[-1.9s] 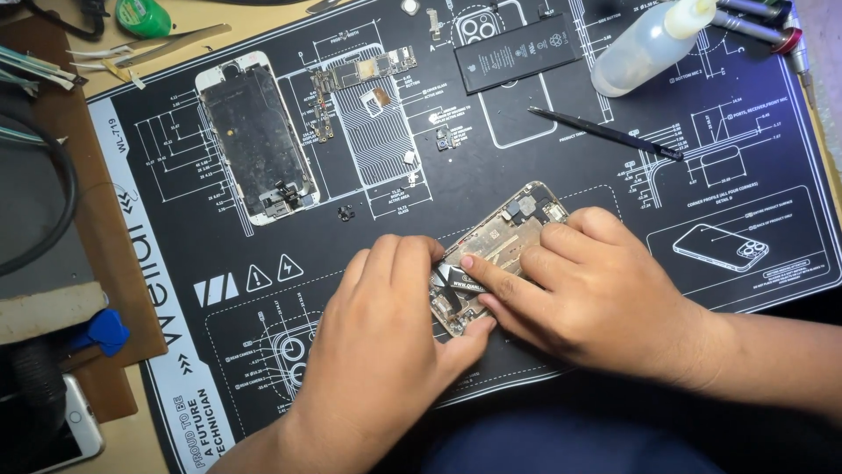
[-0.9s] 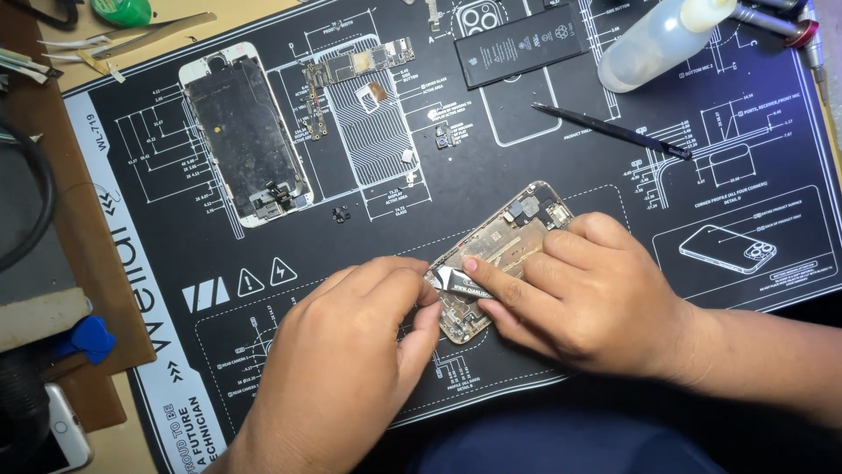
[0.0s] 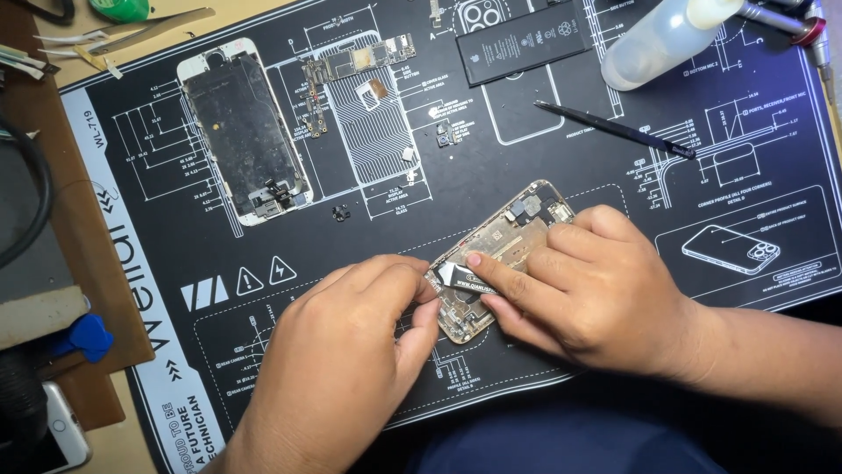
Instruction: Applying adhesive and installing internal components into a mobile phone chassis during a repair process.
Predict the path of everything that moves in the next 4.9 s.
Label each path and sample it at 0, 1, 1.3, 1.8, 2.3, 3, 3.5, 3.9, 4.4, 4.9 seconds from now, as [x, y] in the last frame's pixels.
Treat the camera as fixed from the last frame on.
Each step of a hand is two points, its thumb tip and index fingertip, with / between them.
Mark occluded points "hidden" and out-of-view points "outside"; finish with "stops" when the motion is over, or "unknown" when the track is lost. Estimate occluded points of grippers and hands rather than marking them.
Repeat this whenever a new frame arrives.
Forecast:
flat black metal pry tool: [468, 280] [474, 279] [474, 281] [471, 289] [468, 290] [464, 287] [463, 288] [459, 293] stops
right hand: [481, 294]/[471, 254] [487, 293]/[471, 255] [486, 296]/[470, 257] [483, 307]/[466, 269] [480, 306]/[463, 266] [481, 303]/[464, 264] [476, 305]/[464, 265] [468, 315]/[462, 272] [465, 316]/[461, 274] [464, 320]/[463, 275]

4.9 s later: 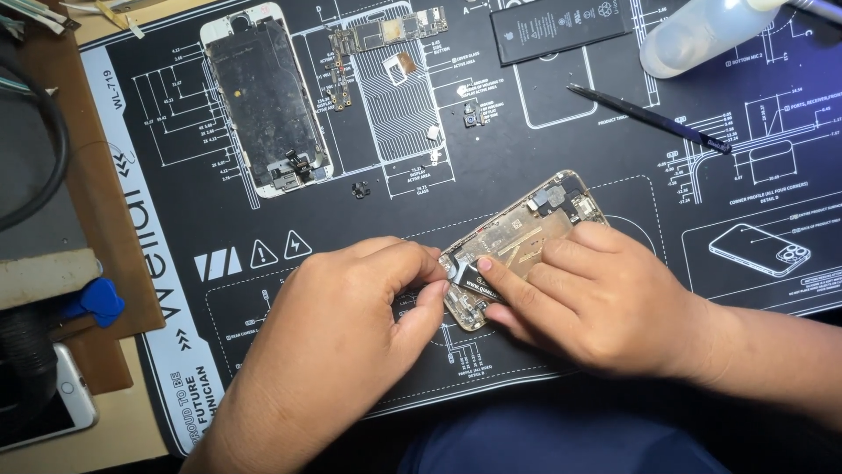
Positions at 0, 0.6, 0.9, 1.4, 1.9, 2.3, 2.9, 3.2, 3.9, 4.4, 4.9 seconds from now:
flat black metal pry tool: [478, 283] [474, 287] [475, 287] [476, 286] [478, 295] [472, 301] [467, 299] [470, 295] stops

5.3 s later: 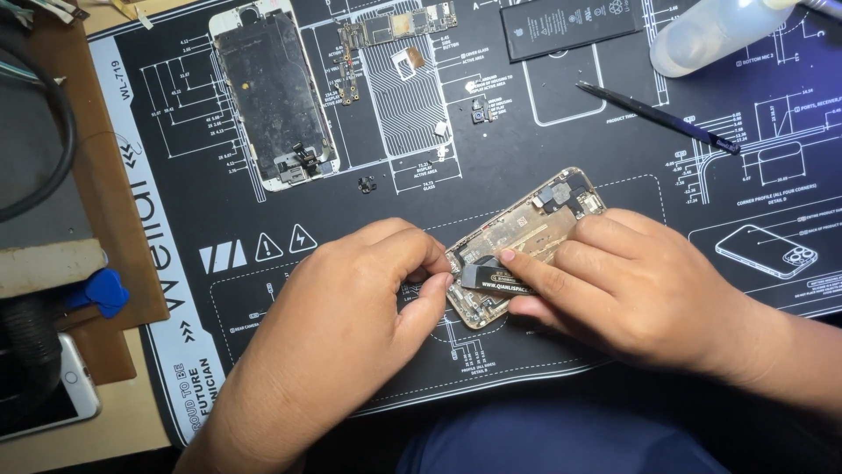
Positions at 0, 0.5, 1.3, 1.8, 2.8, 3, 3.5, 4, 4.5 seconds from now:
flat black metal pry tool: [499, 280] [603, 204] [760, 91] stops
black tweezers: [660, 117] [660, 117] [651, 114] [590, 245] [485, 266] [484, 267] [485, 265] [484, 265] [476, 270]

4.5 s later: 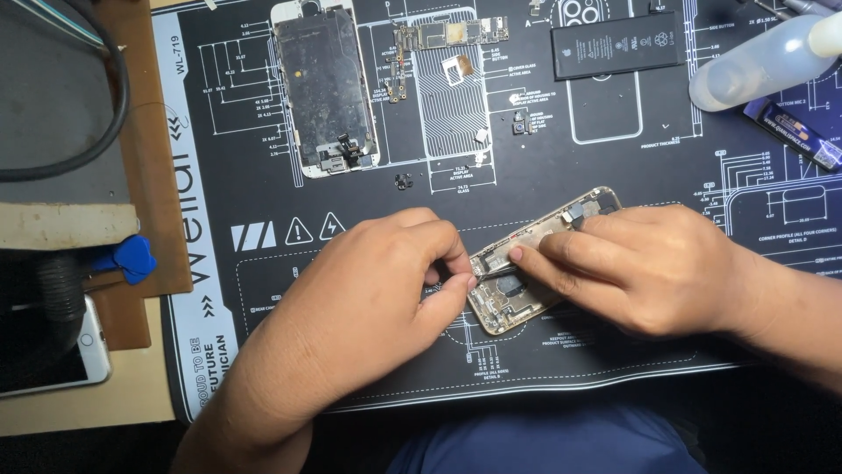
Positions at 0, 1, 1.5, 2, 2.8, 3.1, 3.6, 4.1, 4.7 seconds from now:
gold phone chassis: [543, 261] [535, 262] [535, 261] [535, 261] [555, 272] [557, 280] [540, 249] [500, 320] [508, 320]
black tweezers: [518, 269] [506, 272] [500, 272] [500, 270] [623, 231] [651, 241] [709, 174] [629, 172] [613, 233]
left hand: [459, 278]/[459, 287] [443, 290]/[453, 279] [452, 297]/[457, 272] [453, 297]/[456, 272] [491, 333]/[481, 256] [477, 324]/[511, 235] [511, 249]/[521, 136] [509, 281]/[522, 228] [514, 273]/[524, 224]
right hand: [547, 264]/[521, 248] [542, 274]/[511, 255] [549, 275]/[509, 260] [543, 272]/[510, 256] [581, 223]/[636, 225] [577, 256]/[659, 250] [589, 236]/[681, 232] [615, 208]/[602, 202] [578, 252]/[567, 233]

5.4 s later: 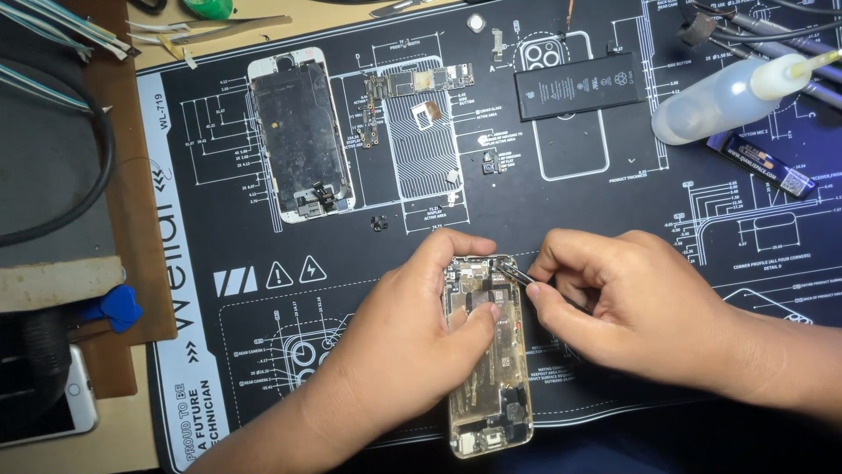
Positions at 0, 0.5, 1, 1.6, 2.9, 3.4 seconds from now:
gold phone chassis: [488, 355] [493, 356] [496, 354] [473, 345] stops
black tweezers: [539, 287] [540, 291] [540, 294] [557, 267] [596, 165] [633, 205]
right hand: [536, 296]/[551, 301] [534, 295]/[549, 299] [533, 297]/[547, 299] [553, 280]/[548, 258] [560, 232]/[557, 191] [557, 241]/[574, 224]

